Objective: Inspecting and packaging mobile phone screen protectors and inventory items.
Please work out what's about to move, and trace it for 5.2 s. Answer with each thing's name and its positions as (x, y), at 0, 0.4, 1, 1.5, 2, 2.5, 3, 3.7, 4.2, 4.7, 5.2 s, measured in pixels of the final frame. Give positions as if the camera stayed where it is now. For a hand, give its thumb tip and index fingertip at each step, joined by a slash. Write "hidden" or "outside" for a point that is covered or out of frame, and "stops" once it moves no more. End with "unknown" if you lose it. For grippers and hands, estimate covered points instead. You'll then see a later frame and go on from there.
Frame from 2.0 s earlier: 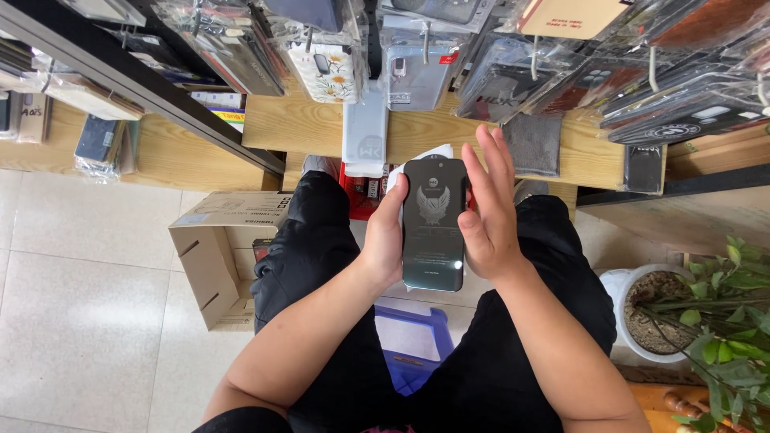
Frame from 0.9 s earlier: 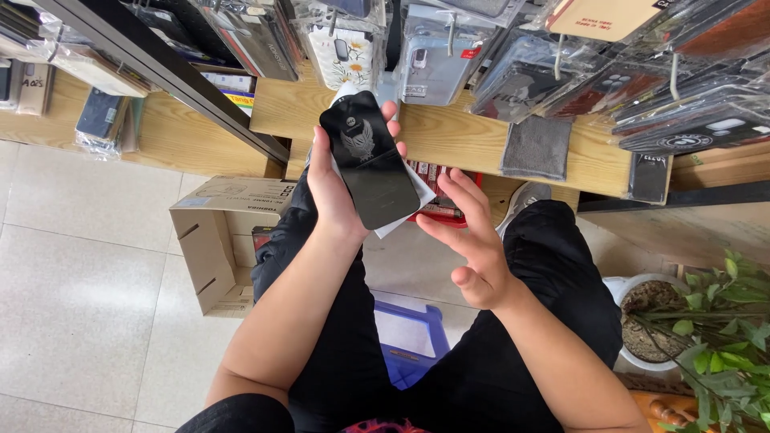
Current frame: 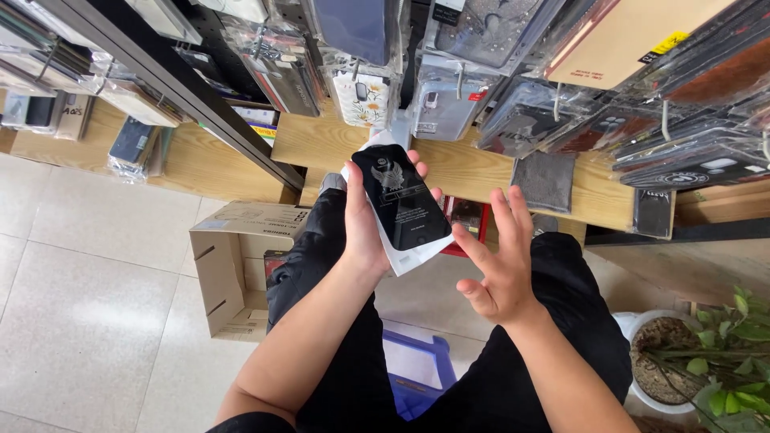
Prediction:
black glass screen protector: (402, 197) (411, 203) (442, 236) (470, 246) (503, 233) (532, 237) (532, 234) (528, 235) (523, 237) (527, 233) (528, 233)
white paper sleeve: (395, 238) (399, 240) (422, 215) (458, 224) (433, 218) (428, 222) (439, 223) (442, 226) stops
left hand: (348, 168)/(416, 156) (367, 159)/(417, 156) (451, 206)/(452, 179) (486, 270)/(474, 181) (428, 199)/(442, 196) (430, 196)/(440, 199) (445, 212)/(439, 203) (449, 215)/(440, 200) (451, 217)/(444, 200) (448, 221)/(444, 208) (450, 221)/(446, 209)
right hand: (459, 291)/(452, 230) (445, 321)/(429, 261) (463, 312)/(436, 253) (498, 246)/(493, 194) (557, 212)/(485, 198) (606, 220)/(497, 213) (592, 210)/(502, 210) (595, 219)/(492, 216) (574, 231)/(495, 204) (587, 210)/(493, 207) (586, 208)/(498, 208)

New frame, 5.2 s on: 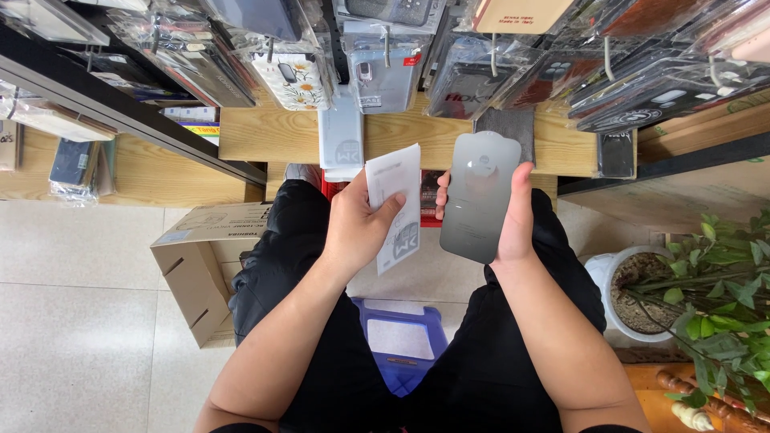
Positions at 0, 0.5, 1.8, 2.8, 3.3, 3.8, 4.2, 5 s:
black glass screen protector: (480, 197) (481, 200) (480, 199) (509, 175) (489, 177) (482, 177) (463, 186) hidden
white paper sleeve: (395, 207) (397, 205) (417, 206) (414, 217) (410, 211) (412, 209) (416, 216) (414, 233)
left hand: (400, 197)/(396, 184) (397, 181)/(394, 189) (411, 212)/(414, 207) (414, 199)/(423, 197) (414, 204)/(425, 197) (414, 203)/(425, 194) (430, 214)/(437, 196) (405, 176)/(427, 181)
right hand: (534, 162)/(447, 176) (541, 167)/(443, 185) (520, 187)/(482, 137) (569, 155)/(543, 121) (553, 155)/(532, 141) (541, 153)/(531, 147) (494, 164)/(519, 148) (416, 210)/(427, 179)

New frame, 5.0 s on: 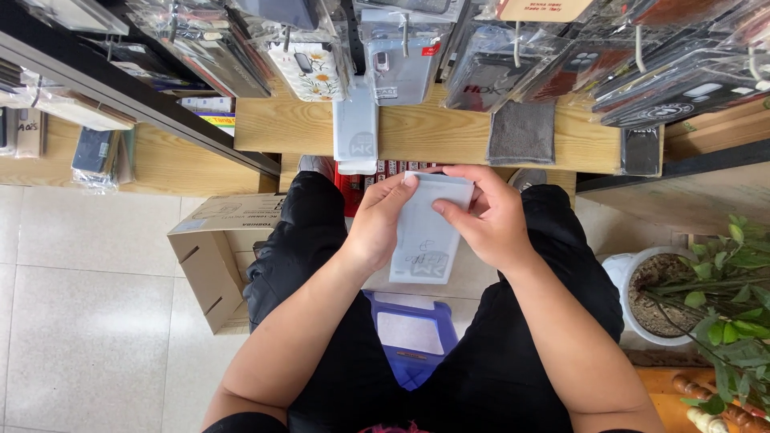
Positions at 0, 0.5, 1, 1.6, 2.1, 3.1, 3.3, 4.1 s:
white paper sleeve: (430, 229) (441, 218) (437, 212) (407, 194) (448, 219) (393, 169) (359, 136) (363, 104)
stack of white sleeved screen protectors: (356, 123) (356, 123) (356, 123) (356, 123) (356, 123) (356, 123) (356, 123) (362, 108)
left hand: (422, 170)/(445, 175) (450, 207)/(452, 197) (440, 193)/(438, 187) (387, 162)/(393, 171) (446, 197)/(430, 218) (383, 170)/(360, 148) (354, 141)/(328, 119) (382, 135)/(347, 112)
right hand: (432, 204)/(444, 173) (449, 192)/(463, 172) (450, 192)/(479, 144) (390, 244)/(383, 251) (470, 167)/(464, 176) (411, 213)/(416, 226) (416, 221)/(418, 227) (395, 212)/(394, 205)

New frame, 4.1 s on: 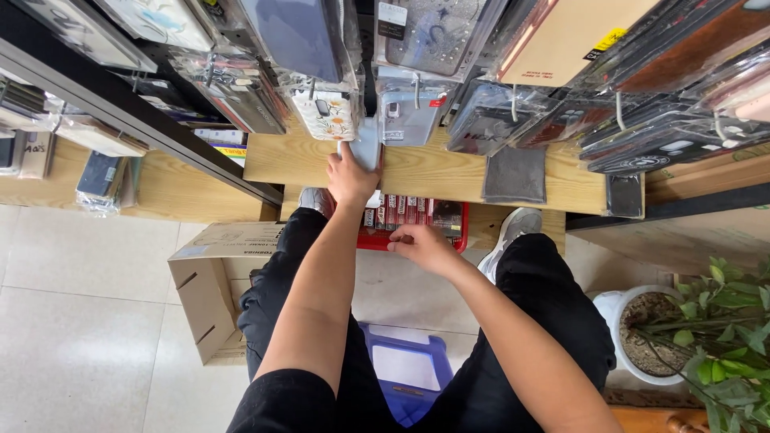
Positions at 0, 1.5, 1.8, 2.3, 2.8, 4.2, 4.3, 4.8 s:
stack of white sleeved screen protectors: (365, 149) (431, 182) (431, 190) (389, 324) (394, 286) (409, 282) (409, 280) (415, 278)
left hand: (381, 172)/(349, 151) (426, 186)/(419, 168) (429, 193)/(416, 184) (403, 282)/(435, 265) (399, 282)/(421, 253) (413, 276)/(414, 246) (424, 272)/(413, 238) (409, 264)/(407, 241)
right hand: (393, 245)/(392, 239) (431, 190)/(438, 183) (438, 195)/(440, 187) (403, 293)/(408, 294) (404, 303)/(393, 291) (427, 288)/(404, 312) (428, 289)/(404, 313) (437, 284)/(410, 300)

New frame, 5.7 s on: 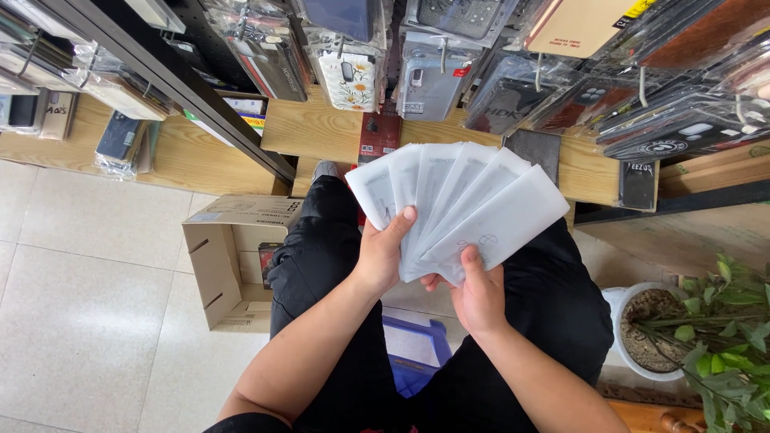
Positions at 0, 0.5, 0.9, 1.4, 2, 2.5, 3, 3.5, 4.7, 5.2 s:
stack of white sleeved screen protectors: (454, 207) (453, 202) (455, 198) (460, 194) (470, 188) (476, 183) (507, 181) (434, 207) (371, 310) (412, 219)
left hand: (412, 212)/(419, 188) (416, 205)/(413, 182) (405, 205)/(409, 183) (404, 207)/(410, 180) (398, 207)/(404, 177) (407, 197)/(416, 176) (372, 196)/(391, 166) (434, 211)/(417, 174) (371, 350)/(351, 263) (469, 247)/(392, 186)
right hand: (470, 237)/(441, 243) (481, 234)/(451, 236) (486, 232)/(457, 236) (501, 232)/(472, 235) (516, 229)/(485, 233) (526, 226)/(497, 228) (540, 229)/(521, 218) (436, 244)/(476, 194) (348, 320)/(363, 291) (423, 241)/(433, 231)

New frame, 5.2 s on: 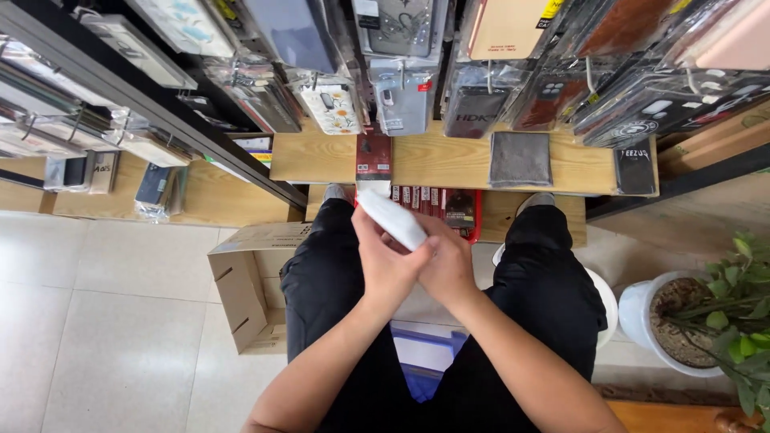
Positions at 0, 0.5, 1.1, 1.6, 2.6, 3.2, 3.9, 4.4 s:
stack of white sleeved screen protectors: (392, 220) (490, 197) (474, 206) (453, 220) (423, 284) (427, 268) (432, 267) (440, 264)
red tempered glass box: (374, 160) (376, 161) (418, 215) (400, 205) (391, 171) (374, 146) (379, 154) (401, 167)
left hand: (443, 239)/(372, 192) (375, 193)/(347, 170) (403, 222)/(409, 202) (388, 223)/(384, 198) (386, 228)/(376, 200) (379, 234)/(378, 207) (388, 239)/(390, 216) (384, 246)/(363, 180)
right hand: (406, 240)/(415, 229) (467, 193)/(472, 198) (460, 206)/(461, 209) (442, 218)/(437, 216) (426, 285)/(408, 276) (427, 270)/(414, 258) (426, 272)/(418, 256) (426, 260)/(421, 242)

